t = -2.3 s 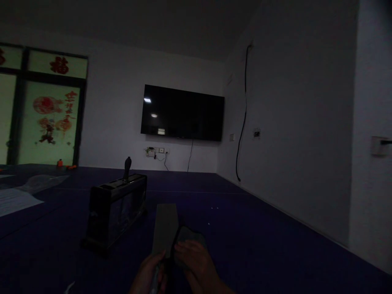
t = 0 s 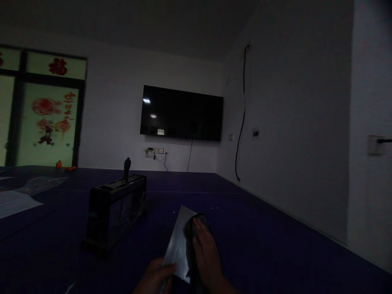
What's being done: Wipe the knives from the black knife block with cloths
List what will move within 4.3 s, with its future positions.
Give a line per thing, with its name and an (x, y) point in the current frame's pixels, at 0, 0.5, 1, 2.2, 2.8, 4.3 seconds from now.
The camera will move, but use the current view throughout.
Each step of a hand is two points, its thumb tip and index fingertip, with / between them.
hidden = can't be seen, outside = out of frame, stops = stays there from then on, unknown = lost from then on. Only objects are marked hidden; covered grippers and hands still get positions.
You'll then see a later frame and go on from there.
steel cleaver: (180, 245) (183, 248) (178, 243) (172, 238) (169, 238) (178, 243)
gray and yellow cloth with black trim: (198, 243) (201, 243) (195, 242) (190, 244) (188, 249) (193, 240)
left hand: (176, 263)/(178, 280) (178, 267)/(180, 284) (174, 260)/(175, 280) (170, 253)/(169, 270) (166, 247)/(168, 272) (173, 254)/(174, 278)
right hand: (194, 240)/(193, 222) (197, 234)/(198, 218) (190, 246)/(187, 227) (183, 274)/(169, 258) (180, 280)/(168, 264) (185, 253)/(179, 232)

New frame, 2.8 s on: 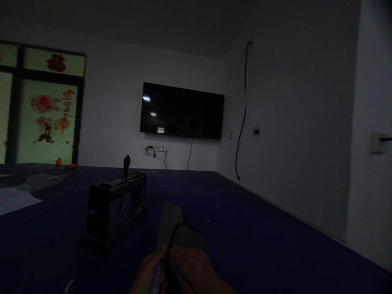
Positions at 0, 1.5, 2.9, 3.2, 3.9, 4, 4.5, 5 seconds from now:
steel cleaver: (168, 235) (177, 240) (179, 243) (179, 242) (181, 247) (180, 245) (185, 250) (180, 245)
gray and yellow cloth with black trim: (187, 246) (193, 238) (194, 239) (194, 240) (197, 242) (196, 241) (202, 241) (195, 239)
left hand: (166, 244)/(168, 268) (172, 251)/(174, 274) (173, 251)/(175, 275) (174, 249)/(177, 279) (174, 251)/(175, 280) (175, 250)/(176, 279) (178, 254)/(181, 281) (173, 251)/(177, 280)
right hand: (180, 276)/(168, 261) (185, 250)/(179, 230) (187, 247)/(183, 228) (187, 246)/(183, 229) (191, 241)/(188, 222) (189, 243)/(186, 224) (197, 234)/(198, 216) (189, 244)/(186, 225)

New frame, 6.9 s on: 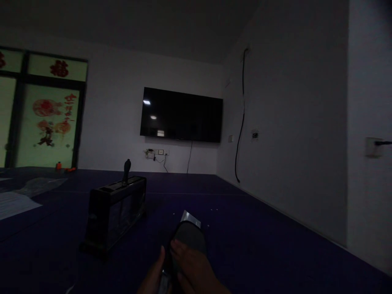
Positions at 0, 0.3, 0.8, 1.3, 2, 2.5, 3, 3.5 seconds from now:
right hand: (178, 276)/(167, 254) (179, 271)/(169, 248) (173, 280)/(165, 255) (177, 267)/(172, 242) (179, 261)/(174, 239) (178, 265)/(172, 243) (176, 277)/(166, 257) (184, 251)/(181, 230)

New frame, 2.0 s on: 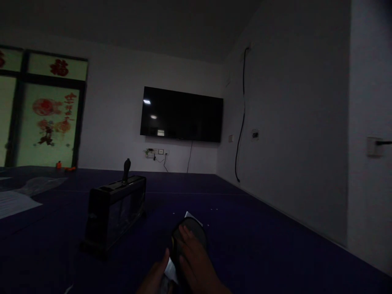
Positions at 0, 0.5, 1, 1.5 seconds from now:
steel cleaver: (181, 249) (178, 246) (175, 243) hidden
left hand: (175, 260)/(174, 259) (171, 255)/(174, 266) (166, 240)/(178, 262) unknown
right hand: (179, 261)/(174, 238) (178, 265)/(171, 242) (176, 277)/(165, 256) (183, 251)/(181, 229)

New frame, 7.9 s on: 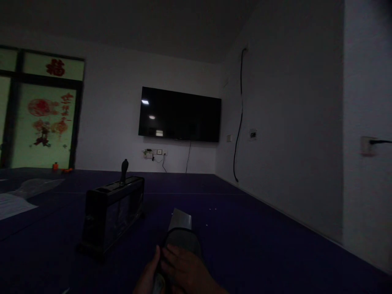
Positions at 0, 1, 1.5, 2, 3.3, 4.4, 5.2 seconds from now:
gray and yellow cloth with black trim: (181, 251) (182, 252) (183, 250) (183, 252) (185, 246) (186, 246) (191, 246)
left hand: (162, 246)/(166, 259) (155, 245)/(158, 283) (167, 244)/(176, 257) (155, 244)/(157, 284) (163, 248)/(165, 281) (165, 249)/(164, 287) (162, 250)/(163, 288)
right hand: (169, 289)/(160, 265) (172, 284)/(161, 263) (173, 282)/(162, 255) (175, 278)/(165, 260) (181, 267)/(171, 246) (183, 260)/(174, 240) (184, 250)/(181, 232)

